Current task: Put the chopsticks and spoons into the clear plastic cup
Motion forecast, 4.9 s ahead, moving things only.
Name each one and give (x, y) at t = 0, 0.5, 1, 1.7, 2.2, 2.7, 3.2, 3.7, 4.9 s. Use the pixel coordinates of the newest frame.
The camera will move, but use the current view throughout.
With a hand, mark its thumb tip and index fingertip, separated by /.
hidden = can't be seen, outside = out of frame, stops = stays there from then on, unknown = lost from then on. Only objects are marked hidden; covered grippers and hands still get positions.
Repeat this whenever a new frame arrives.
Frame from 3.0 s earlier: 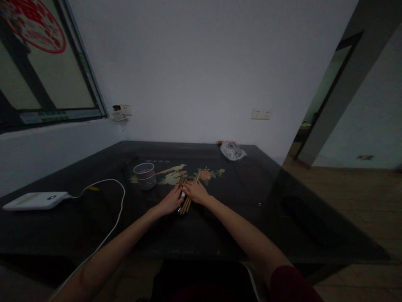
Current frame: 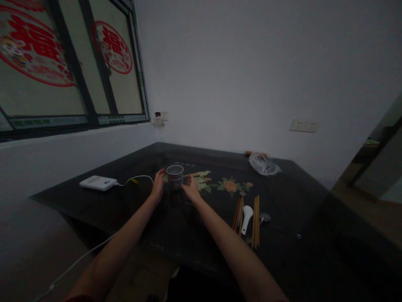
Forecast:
clear plastic cup: (175, 176) (177, 177) (195, 182) (224, 192) (225, 194) (227, 197) stops
left hand: (163, 175)/(165, 170) (171, 178)/(173, 174) (186, 185)/(189, 179) (216, 194)/(218, 186) (217, 196)/(219, 188) (218, 196)/(220, 189) (219, 195)/(220, 190) (220, 196)/(220, 191) (216, 193)/(218, 184)
right hand: (181, 185)/(188, 174) (176, 189)/(183, 173) (196, 196)/(200, 178) (232, 205)/(232, 189) (233, 205)/(232, 192) (236, 204)/(233, 194) (237, 204)/(233, 195) (238, 204)/(234, 196) (241, 202)/(238, 197)

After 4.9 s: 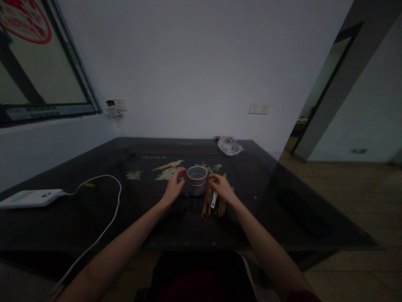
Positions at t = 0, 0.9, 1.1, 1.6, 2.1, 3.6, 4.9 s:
pair of light wooden chopsticks: (224, 195) (224, 195) (224, 195) (225, 195) (225, 195) (233, 175) (235, 177)
left hand: (186, 179)/(187, 170) (214, 215)/(222, 213) (215, 217)/(225, 209) (215, 218)/(224, 210) (216, 217)/(224, 209) (214, 214)/(222, 205) (207, 206)/(216, 203)
right hand: (210, 182)/(207, 178) (229, 176)/(229, 177) (226, 180)/(229, 181) (225, 181)/(228, 180) (222, 182)/(227, 180) (229, 167)/(233, 172) (233, 170)/(232, 172)

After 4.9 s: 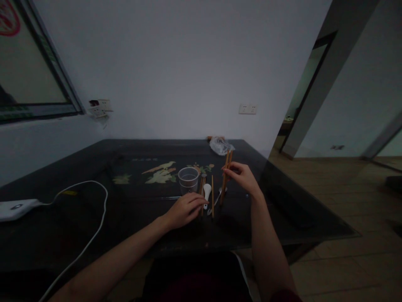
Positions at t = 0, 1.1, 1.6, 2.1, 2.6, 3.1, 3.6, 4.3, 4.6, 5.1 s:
pair of light wooden chopsticks: (225, 177) (226, 176) (227, 167) (194, 151) (189, 162) stops
left hand: (199, 208)/(208, 204) (190, 191)/(184, 175) (191, 191)/(187, 177) stops
right hand: (224, 170)/(223, 172) (224, 170)/(225, 170) (229, 161)/(230, 161) (195, 147)/(196, 147) (186, 161)/(188, 161) (186, 161)/(187, 161) (187, 159)/(189, 160) (186, 160)/(188, 161) (187, 159)/(189, 158) (220, 167)/(220, 166)

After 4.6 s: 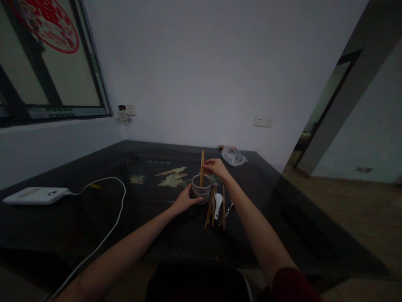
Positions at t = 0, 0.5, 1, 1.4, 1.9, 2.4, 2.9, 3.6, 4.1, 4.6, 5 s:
clear plastic cup: (202, 189) (204, 189) (206, 190) (211, 189) stops
brown wooden chopstick: (209, 208) (209, 208) (209, 208) (209, 208) (209, 208) (210, 208) (210, 209) (207, 211) (205, 212) (209, 209) (218, 199)
left hand: (203, 199)/(199, 184) (203, 198)/(199, 185) (202, 198)/(198, 184) (199, 192)/(193, 176) (203, 201)/(206, 197) (212, 210)/(207, 212) (210, 213)/(206, 214) (209, 216)/(203, 218) (203, 219)/(199, 222) (207, 215)/(202, 219) (217, 207)/(214, 210)
right hand: (202, 166)/(203, 165) (235, 178)/(234, 177) (228, 189)/(228, 190) (228, 189)/(228, 191) (227, 191)/(226, 192) (227, 192)/(226, 193) (225, 195)/(225, 196) stops

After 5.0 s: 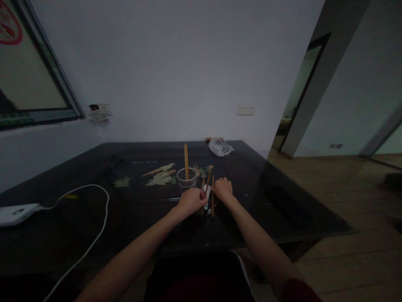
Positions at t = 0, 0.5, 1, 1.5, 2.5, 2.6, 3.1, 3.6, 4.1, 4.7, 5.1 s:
brown wooden chopstick: (205, 190) (210, 182) (213, 181) (209, 177) (187, 181) (187, 180) (187, 180) (178, 174) (172, 142) (181, 161) (181, 164)
light wooden chopstick: (213, 196) (216, 185) (216, 178) (211, 177) (188, 180) (188, 180) (188, 180) (180, 174) (174, 143) (182, 162) (183, 164)
left hand: (204, 198)/(202, 201) (209, 191)/(207, 198) (212, 193)/(210, 195) (210, 192)/(207, 193) (188, 179)/(188, 178) (188, 180)/(188, 179) (189, 181)/(189, 181) (180, 171)/(180, 172) (175, 138)/(173, 139) (183, 159)/(181, 161) (184, 163)/(182, 165)
right hand: (212, 185)/(215, 186) (217, 176)/(217, 181) (217, 170)/(219, 174) (210, 176)/(211, 173) (187, 188)/(185, 186) (187, 189)/(185, 186) (188, 191)/(187, 189) (193, 181)/(192, 179) (190, 186)/(196, 167) (184, 193)/(190, 170) (184, 192)/(191, 171)

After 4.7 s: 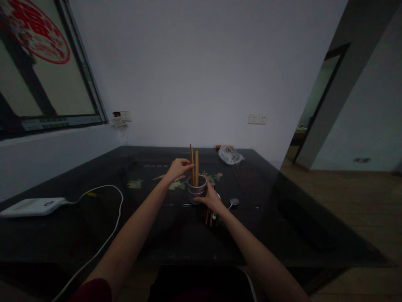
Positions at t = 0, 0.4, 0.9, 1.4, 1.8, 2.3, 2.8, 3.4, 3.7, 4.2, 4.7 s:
pair of brown wooden chopsticks: (209, 216) (209, 216) (209, 216) (209, 216) (209, 216) (209, 216) (209, 216) (209, 216) (209, 216) (210, 200) (210, 201)
left hand: (194, 166)/(192, 168) (194, 170)/(192, 172) (195, 169)/(193, 172) (194, 169)/(192, 172) (194, 169)/(192, 172) (195, 169)/(193, 174) (195, 170)/(193, 174) (191, 167)/(193, 163) (216, 202)/(218, 204) (212, 212)/(209, 213) (215, 214)/(212, 213)
right hand: (193, 199)/(200, 177) (193, 199)/(201, 177) (194, 199)/(200, 178) (194, 199)/(200, 178) (194, 199)/(200, 178) (194, 199)/(200, 179) (194, 199)/(200, 180) (204, 195)/(205, 177) (216, 186)/(214, 185) (213, 185)/(216, 185) (212, 194)/(216, 192)

